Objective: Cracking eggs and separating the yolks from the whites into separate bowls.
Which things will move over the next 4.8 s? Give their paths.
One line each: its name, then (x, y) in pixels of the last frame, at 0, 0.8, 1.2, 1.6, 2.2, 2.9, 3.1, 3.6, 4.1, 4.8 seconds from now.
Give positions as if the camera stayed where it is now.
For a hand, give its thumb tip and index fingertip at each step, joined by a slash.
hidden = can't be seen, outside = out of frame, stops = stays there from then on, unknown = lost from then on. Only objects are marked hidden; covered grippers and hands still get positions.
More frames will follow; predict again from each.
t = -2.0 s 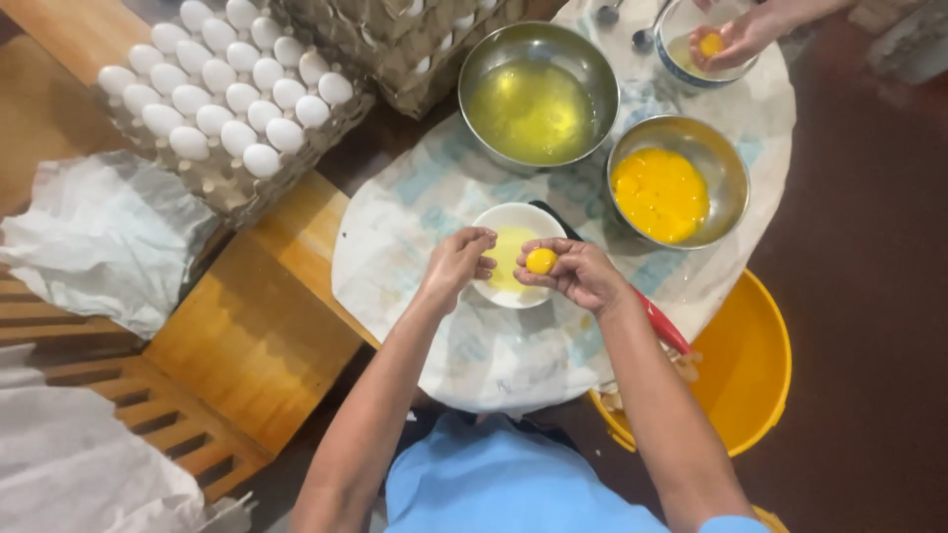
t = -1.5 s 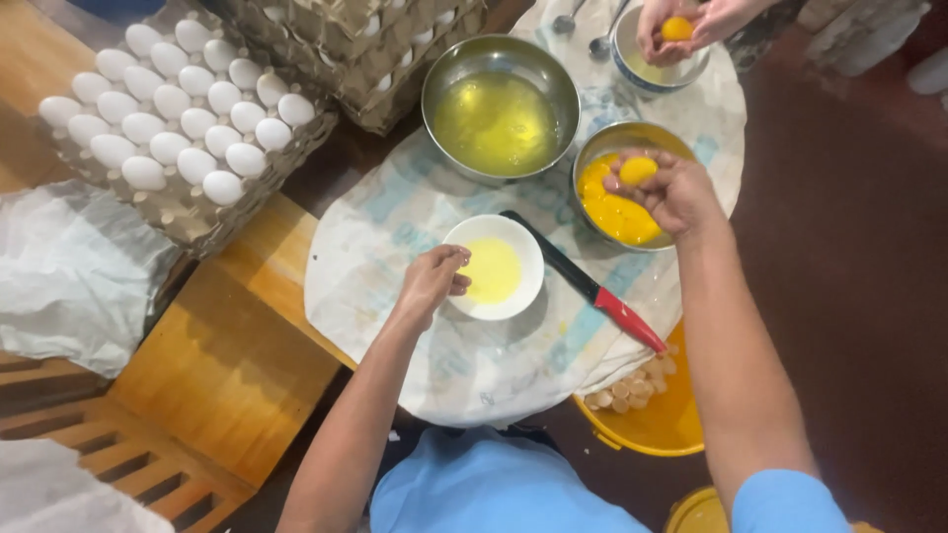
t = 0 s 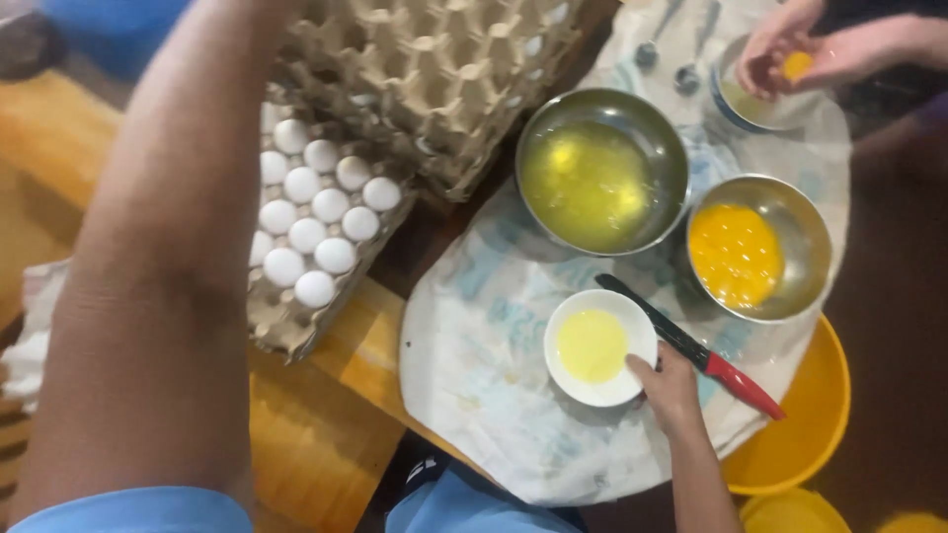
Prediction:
small white bowl: (600, 346) (635, 198) (655, 172) (653, 238) (588, 353) stops
knife with red handle and black blade: (693, 349) (693, 349) (693, 349) (693, 349) (677, 349) (725, 384) (725, 437) (731, 473) (759, 522) outside
white egg: hidden hidden hidden (576, 119) (580, 323) (591, 330) (602, 331) (599, 331) (605, 338) (611, 348)
right hand: (632, 356)/(635, 350) (685, 222)/(678, 210) (709, 171)/(708, 147) (695, 259)/(705, 238) (660, 350)/(659, 340) (722, 373)/(726, 369) (694, 392)/(698, 386) (673, 394)/(680, 391) (678, 392)/(681, 389) (624, 367)/(620, 338)

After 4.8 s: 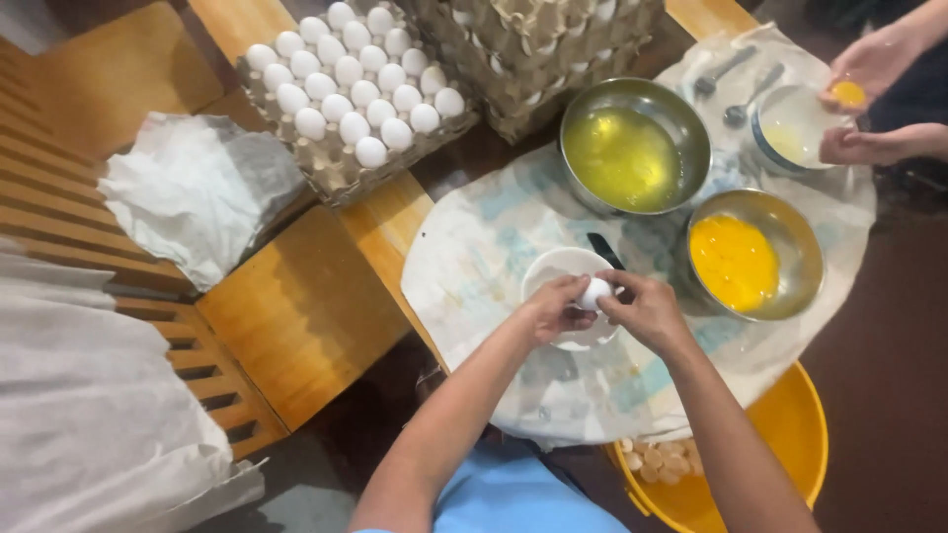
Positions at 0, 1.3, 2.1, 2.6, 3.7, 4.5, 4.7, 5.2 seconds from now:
white eggshell piece: hidden hidden hidden hidden hidden (596, 276) (605, 269) (627, 254)
left hand: (590, 277)/(594, 286) (594, 279)/(589, 278) (580, 278)/(588, 274) (581, 277)/(587, 273) (577, 277)/(585, 273) (573, 271)/(585, 264) stops
right hand: (599, 298)/(604, 277) (587, 288)/(592, 270) (584, 290)/(584, 272) (584, 292)/(586, 272) (576, 294)/(584, 275) (583, 285)/(590, 268) (594, 278)/(600, 262) (614, 262)/(624, 242)

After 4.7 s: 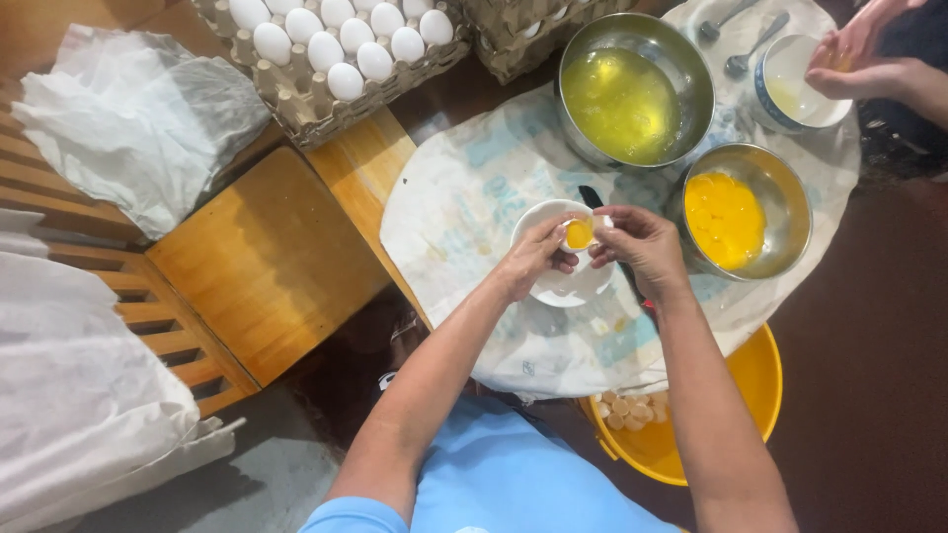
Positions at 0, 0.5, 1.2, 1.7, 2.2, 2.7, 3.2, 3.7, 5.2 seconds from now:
white egg: (576, 237) (574, 238) (572, 231) (570, 231) (568, 236) (567, 220) hidden hidden hidden
white eggshell piece: (601, 225) (629, 208) (824, 327) hidden hidden hidden hidden hidden hidden
egg yolk: (579, 234) (576, 235) (575, 229) (574, 229) (573, 241) (565, 244) (584, 251) (584, 248) (557, 243)
left hand: (564, 225)/(577, 218) (563, 226)/(576, 218) (564, 219)/(581, 216) (563, 220)/(580, 217) (570, 228)/(579, 218) (576, 226)/(577, 205) (538, 255)/(548, 229) (538, 247)/(558, 227) (566, 215)/(571, 228)
right hand: (590, 234)/(596, 217) (615, 217)/(627, 195) (796, 318)/(838, 320) (786, 334)/(782, 341) (578, 257)/(568, 228) (571, 263)/(564, 226) (591, 272)/(577, 232) (591, 271)/(577, 231) (593, 251)/(570, 220)

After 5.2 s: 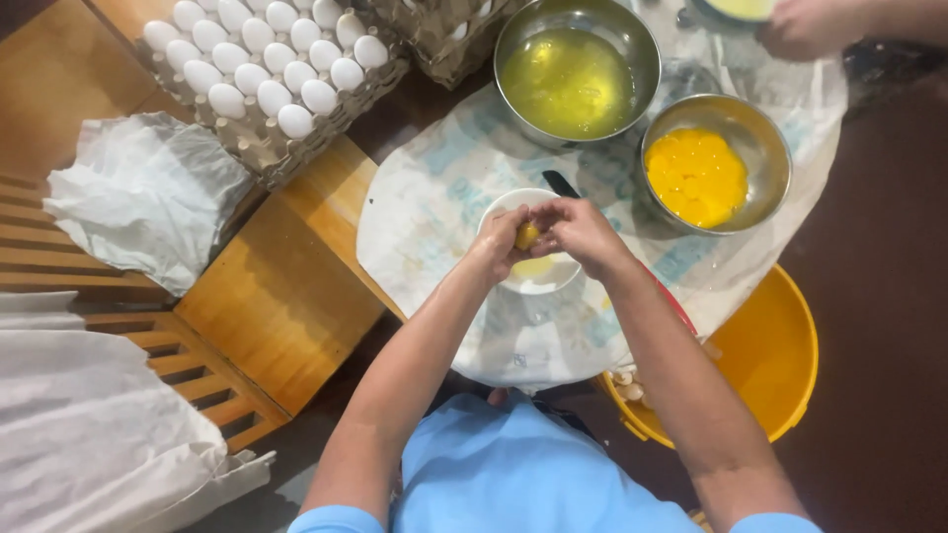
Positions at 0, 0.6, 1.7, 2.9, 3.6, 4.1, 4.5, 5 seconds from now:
egg yolk: (526, 234) (524, 241) (529, 241) (521, 240) (536, 238) (525, 232) (518, 239) (544, 219)
left hand: (528, 205)/(538, 216) (528, 213)/(543, 225) (522, 206)/(547, 225) (519, 211)/(538, 222) (538, 209)/(543, 214) (522, 201)/(538, 213) (522, 207)/(536, 220) (522, 189)/(528, 193)
right hand: (555, 235)/(528, 210) (575, 224)/(540, 205) (580, 218)/(532, 183) (573, 220)/(531, 190) (548, 251)/(531, 218) (570, 218)/(530, 193) (564, 231)/(543, 206) (555, 229)/(530, 200)

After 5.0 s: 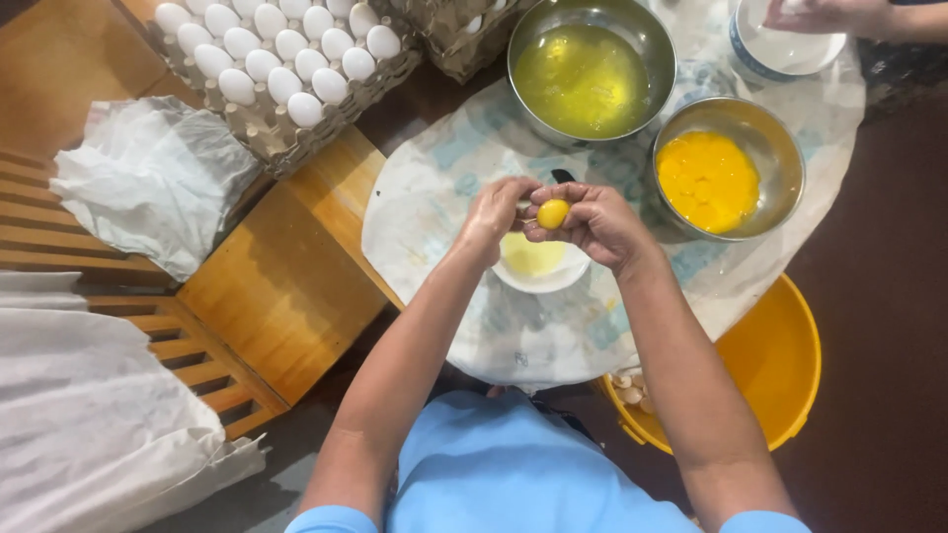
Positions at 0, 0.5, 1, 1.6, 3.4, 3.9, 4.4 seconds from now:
knife with red handle and black blade: (563, 176) (563, 176) (563, 176) (563, 176) (563, 176) (563, 176) (629, 266)
egg yolk: (552, 213) (526, 228) (542, 224) (565, 244) hidden hidden hidden
left hand: (532, 182)/(538, 187) (522, 201)/(541, 212) (540, 189)/(547, 194) (521, 212)/(520, 213) unknown
right hand: (563, 224)/(540, 194) (588, 205)/(545, 172) (551, 238)/(536, 206) (574, 256)/(554, 226) (555, 241)/(540, 228) (610, 252)/(608, 227) (645, 297)/(650, 283)

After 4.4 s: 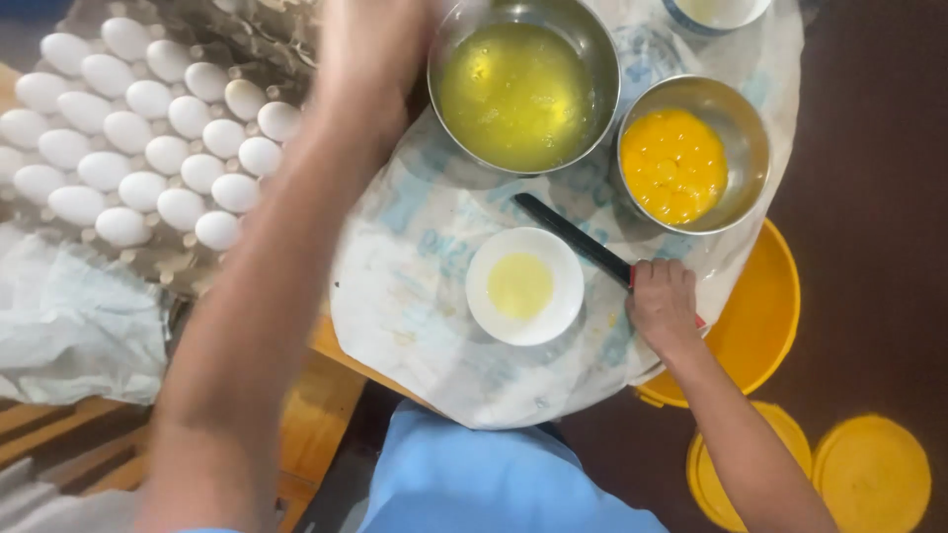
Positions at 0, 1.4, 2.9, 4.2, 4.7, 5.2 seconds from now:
knife with red handle and black blade: (619, 269) (599, 293) (527, 238) stops
white egg: hidden (535, 250) (538, 287) (532, 281) (535, 286) (533, 277)
white eggshell piece: hidden hidden hidden hidden (541, 291) (561, 286)
right hand: (640, 290)/(641, 274) (611, 317)/(618, 307) (529, 310)/(520, 286) (524, 311)/(529, 283) (537, 306)/(538, 283) (555, 285)/(551, 264)

